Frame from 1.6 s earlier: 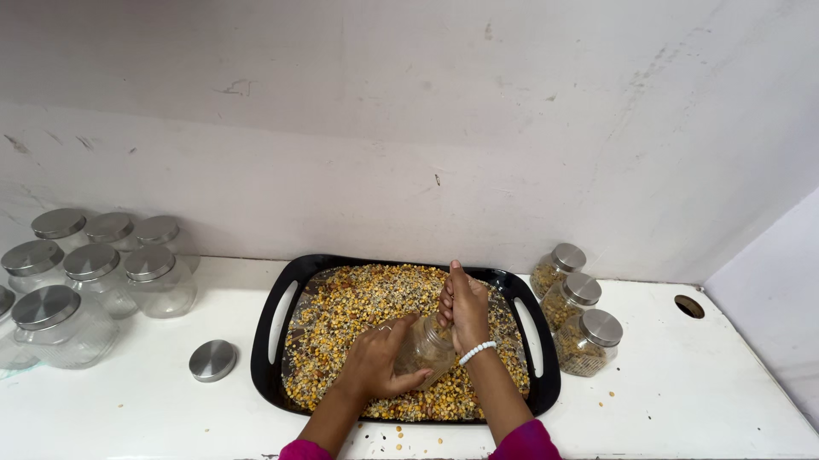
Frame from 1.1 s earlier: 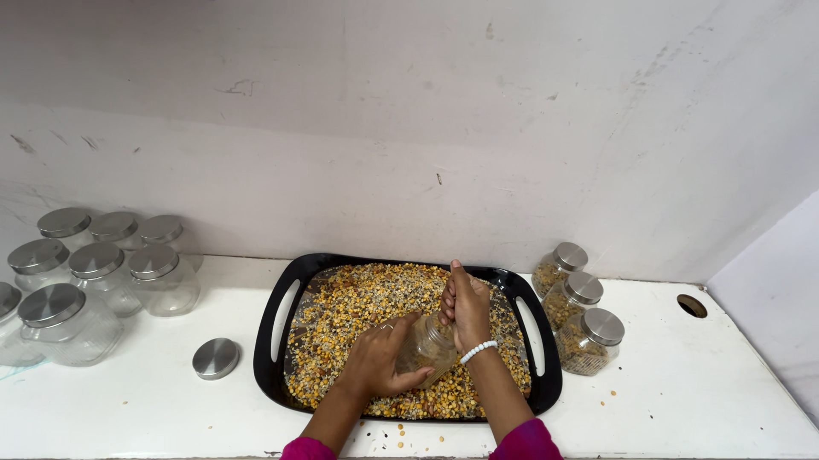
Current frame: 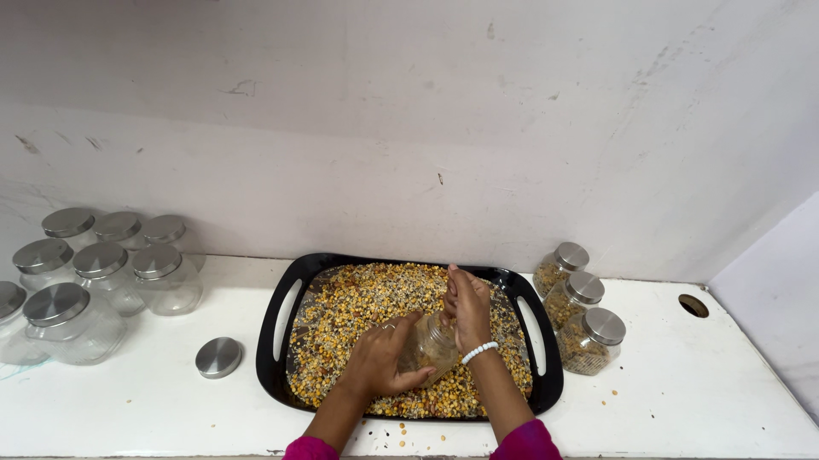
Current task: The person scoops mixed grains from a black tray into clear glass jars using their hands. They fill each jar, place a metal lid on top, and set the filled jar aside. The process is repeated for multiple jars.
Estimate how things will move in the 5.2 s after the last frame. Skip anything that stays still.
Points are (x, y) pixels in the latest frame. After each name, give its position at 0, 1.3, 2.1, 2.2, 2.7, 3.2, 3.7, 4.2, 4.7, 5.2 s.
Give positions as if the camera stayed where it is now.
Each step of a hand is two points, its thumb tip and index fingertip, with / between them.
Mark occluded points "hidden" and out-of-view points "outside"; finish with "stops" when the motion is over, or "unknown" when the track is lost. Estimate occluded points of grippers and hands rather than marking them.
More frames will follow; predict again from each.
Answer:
open clear glass jar: (430, 349) (414, 333) (423, 342) stops
left hand: (432, 368)/(416, 310) (419, 349)/(394, 297) (424, 359)/(405, 305) stops
right hand: (452, 265)/(457, 293) (442, 333)/(441, 321) (464, 252)/(456, 272) (461, 252)/(453, 273) (458, 259)/(450, 282) (457, 259)/(450, 283) stops

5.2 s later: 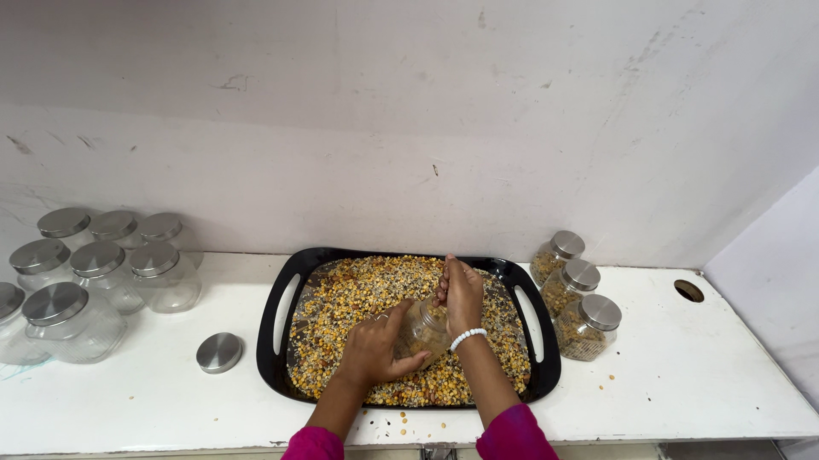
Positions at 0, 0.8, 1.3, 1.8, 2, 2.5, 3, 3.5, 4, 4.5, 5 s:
left hand: (428, 352)/(408, 299) (429, 352)/(409, 299) (429, 351)/(408, 298) (427, 352)/(407, 298) (425, 350)/(404, 299) (416, 337)/(392, 290) (419, 334)/(392, 287) (419, 336)/(392, 289) (420, 341)/(396, 291) stops
right hand: (449, 256)/(448, 279) (449, 258)/(450, 282) (444, 260)/(442, 281) (457, 262)/(462, 286) (479, 266)/(476, 287) (428, 332)/(432, 296) (438, 316)/(440, 311) (471, 285)/(463, 289) (478, 257)/(467, 280) (441, 236)/(439, 268) (435, 240)/(438, 273)

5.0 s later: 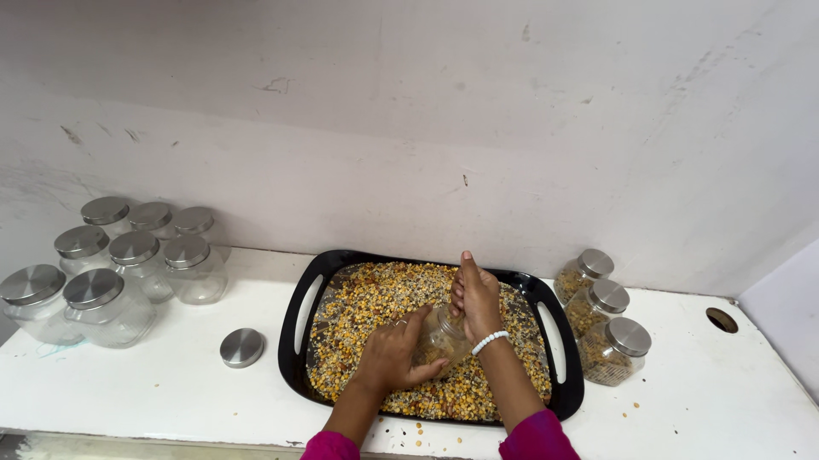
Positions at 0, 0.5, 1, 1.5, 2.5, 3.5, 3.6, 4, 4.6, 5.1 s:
open clear glass jar: (442, 340) (443, 339) (443, 340) (443, 340) (422, 306) (439, 258) (434, 257) (444, 277) (392, 321) (403, 329)
left hand: (446, 357)/(426, 304) (448, 358)/(426, 304) (448, 359)/(426, 304) (449, 359)/(427, 304) (425, 318)/(402, 275) (444, 262)/(408, 238) (438, 261)/(404, 240) (453, 283)/(416, 252) (406, 337)/(363, 293) (412, 349)/(372, 304)
right hand: (465, 252)/(466, 285) (466, 252)/(466, 286) (465, 254)/(468, 289) (465, 254)/(467, 289) (490, 305)/(481, 324) (493, 301)/(458, 303) (497, 303)/(469, 309) (497, 294)/(462, 287) (475, 338)/(500, 319) (453, 345)/(482, 322)

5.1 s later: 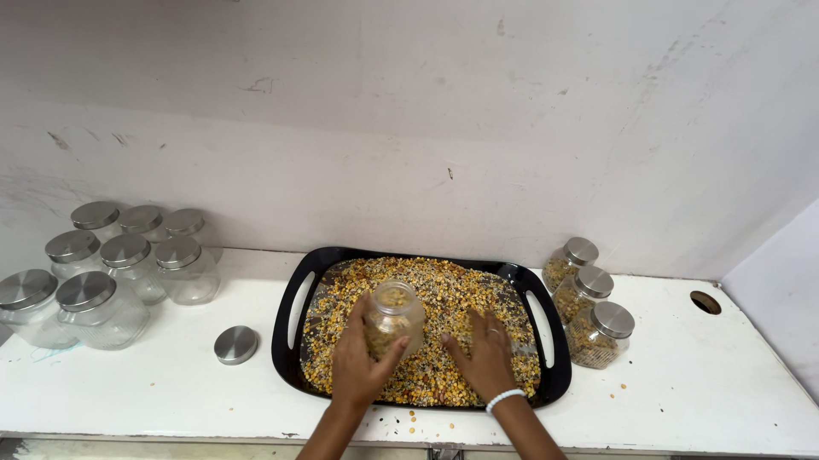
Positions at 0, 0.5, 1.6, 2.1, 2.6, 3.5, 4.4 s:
open clear glass jar: (394, 321) (418, 334) (425, 339) stops
left hand: (403, 340)/(363, 298) (427, 355)/(387, 308) (436, 364)/(403, 308) stops
right hand: (445, 335)/(473, 311) (451, 316)/(459, 328) (476, 250)/(470, 273) (456, 251)/(454, 278) (451, 253)/(450, 282) (445, 254)/(447, 285) (442, 257)/(449, 287)

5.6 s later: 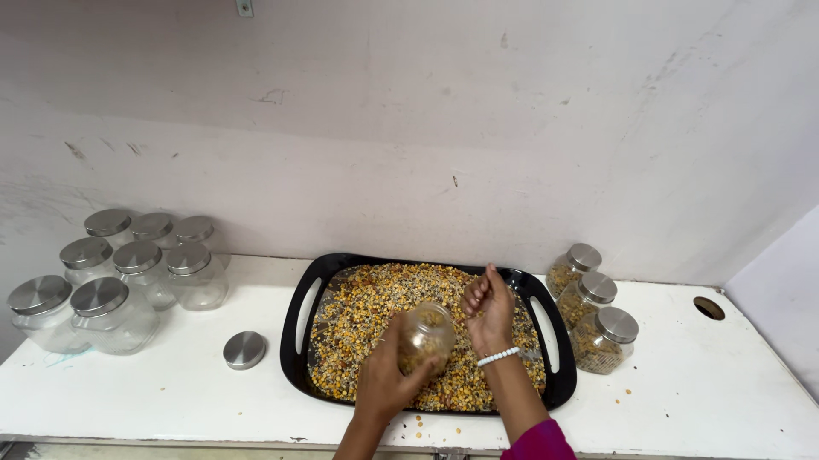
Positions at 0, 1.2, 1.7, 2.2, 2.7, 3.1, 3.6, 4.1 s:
right hand: (489, 267)/(485, 290) (453, 299)/(453, 319) (488, 297)/(474, 307) (485, 298)/(471, 306) (492, 281)/(481, 302) (448, 248)/(447, 281) (440, 254)/(440, 289) (437, 256)/(438, 291)

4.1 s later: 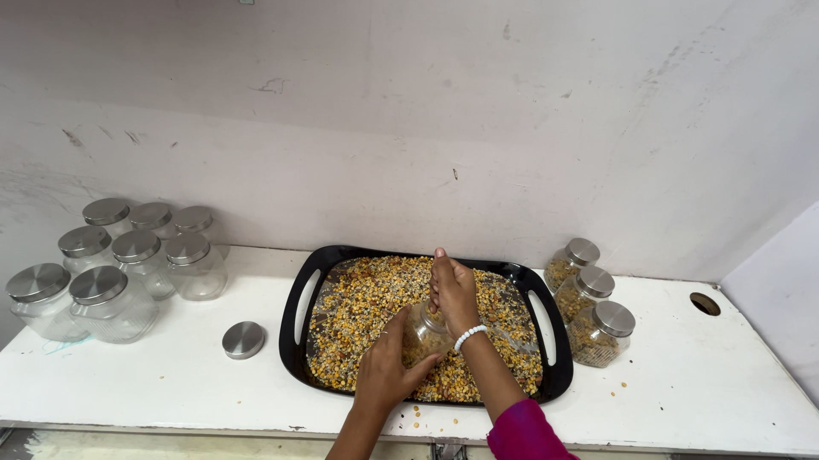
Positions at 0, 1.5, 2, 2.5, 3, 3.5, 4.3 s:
open clear glass jar: (426, 333) (425, 335) (425, 334) (424, 335) (424, 335) (417, 327) (402, 322)
left hand: (441, 355)/(404, 306) (441, 356)/(405, 307) (440, 354)/(404, 305) (439, 354)/(403, 307) (439, 354)/(403, 307) (427, 346)/(392, 302) (416, 336)/(371, 301)
right hand: (439, 249)/(439, 284) (443, 251)/(444, 284) (444, 253)/(446, 283) (443, 256)/(441, 285) (441, 257)/(441, 286) (483, 267)/(474, 288) (425, 350)/(427, 314)

